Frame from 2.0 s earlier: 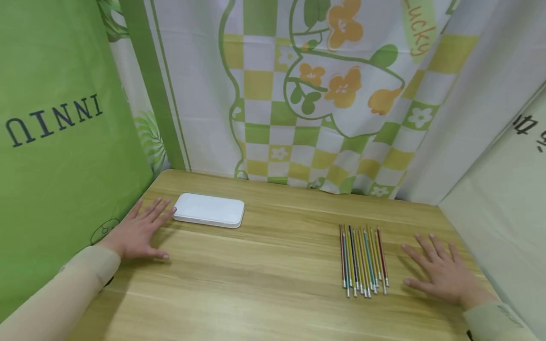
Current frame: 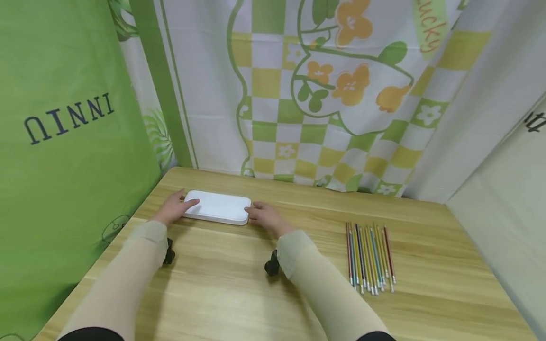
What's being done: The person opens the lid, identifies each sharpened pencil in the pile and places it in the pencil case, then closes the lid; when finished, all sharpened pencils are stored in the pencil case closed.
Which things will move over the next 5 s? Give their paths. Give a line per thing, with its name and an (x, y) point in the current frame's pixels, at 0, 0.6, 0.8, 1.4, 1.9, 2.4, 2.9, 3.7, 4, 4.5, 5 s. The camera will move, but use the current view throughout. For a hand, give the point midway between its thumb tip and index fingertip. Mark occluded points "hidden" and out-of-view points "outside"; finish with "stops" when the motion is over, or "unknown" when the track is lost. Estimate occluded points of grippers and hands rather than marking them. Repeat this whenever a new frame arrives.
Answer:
white pencil case: (217, 207) (230, 214) (240, 220) (261, 228) (264, 235) (265, 231) (262, 234) (268, 230) (270, 229) (269, 233) (273, 232)
left hand: (197, 194) (207, 205) (218, 211) (239, 224) (241, 230) (244, 230) (244, 229) (245, 227) (248, 224) (248, 230) (246, 234)
right hand: (254, 205) (266, 214) (278, 219) (299, 228) (302, 234) (296, 226) (272, 238) (271, 233) (275, 229) (276, 228) (284, 208)

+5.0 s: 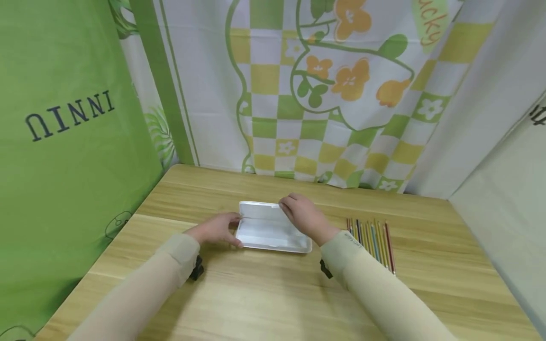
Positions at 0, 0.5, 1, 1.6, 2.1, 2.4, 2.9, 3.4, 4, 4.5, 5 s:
right hand: (284, 205) (289, 194) (290, 192) (313, 202) (338, 211) (349, 216) (365, 230) (357, 240) (356, 238) (360, 240) unknown

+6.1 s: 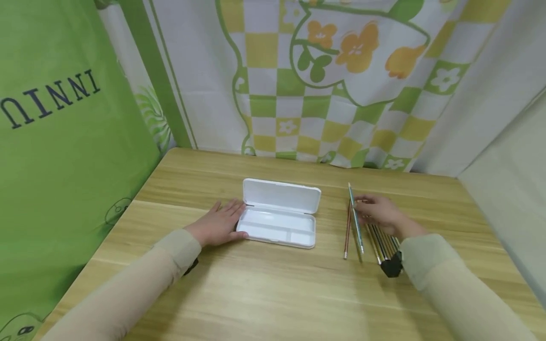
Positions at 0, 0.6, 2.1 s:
teal pencil: (356, 219) (322, 201) (275, 221)
right hand: (355, 202) (317, 189) (274, 218)

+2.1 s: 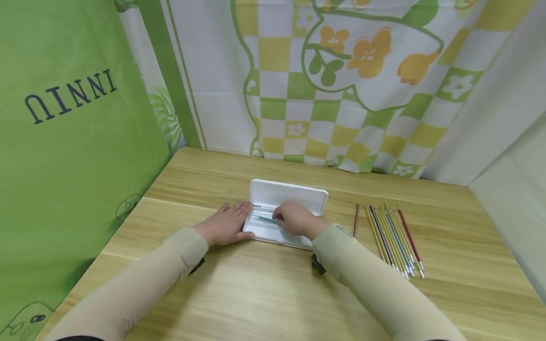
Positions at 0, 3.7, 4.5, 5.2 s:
red pencil: (410, 239) (413, 222) (353, 201) (291, 207)
right hand: (280, 220) (412, 216) (352, 196) (296, 207)

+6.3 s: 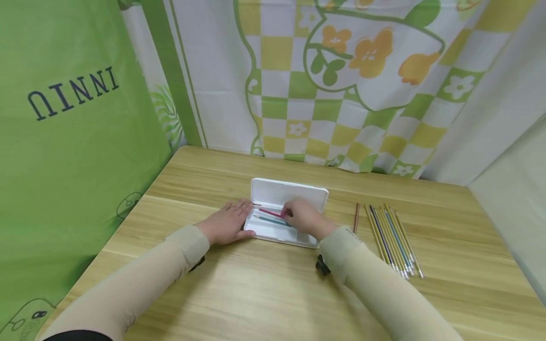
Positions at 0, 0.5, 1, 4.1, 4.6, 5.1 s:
yellow pencil: (409, 244) (409, 244) (409, 244) (411, 242) (412, 228) (412, 214)
right hand: (288, 217) (288, 217) (301, 214) (410, 231) unknown

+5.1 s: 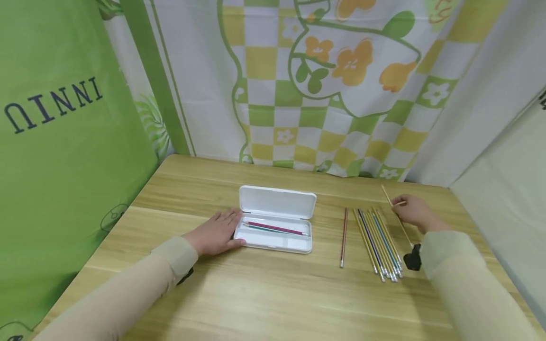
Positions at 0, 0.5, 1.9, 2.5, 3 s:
yellow pencil: (398, 217) (349, 202) (274, 219) (273, 226) (274, 224)
right hand: (391, 203) (345, 189) (273, 217) (275, 223) (280, 221)

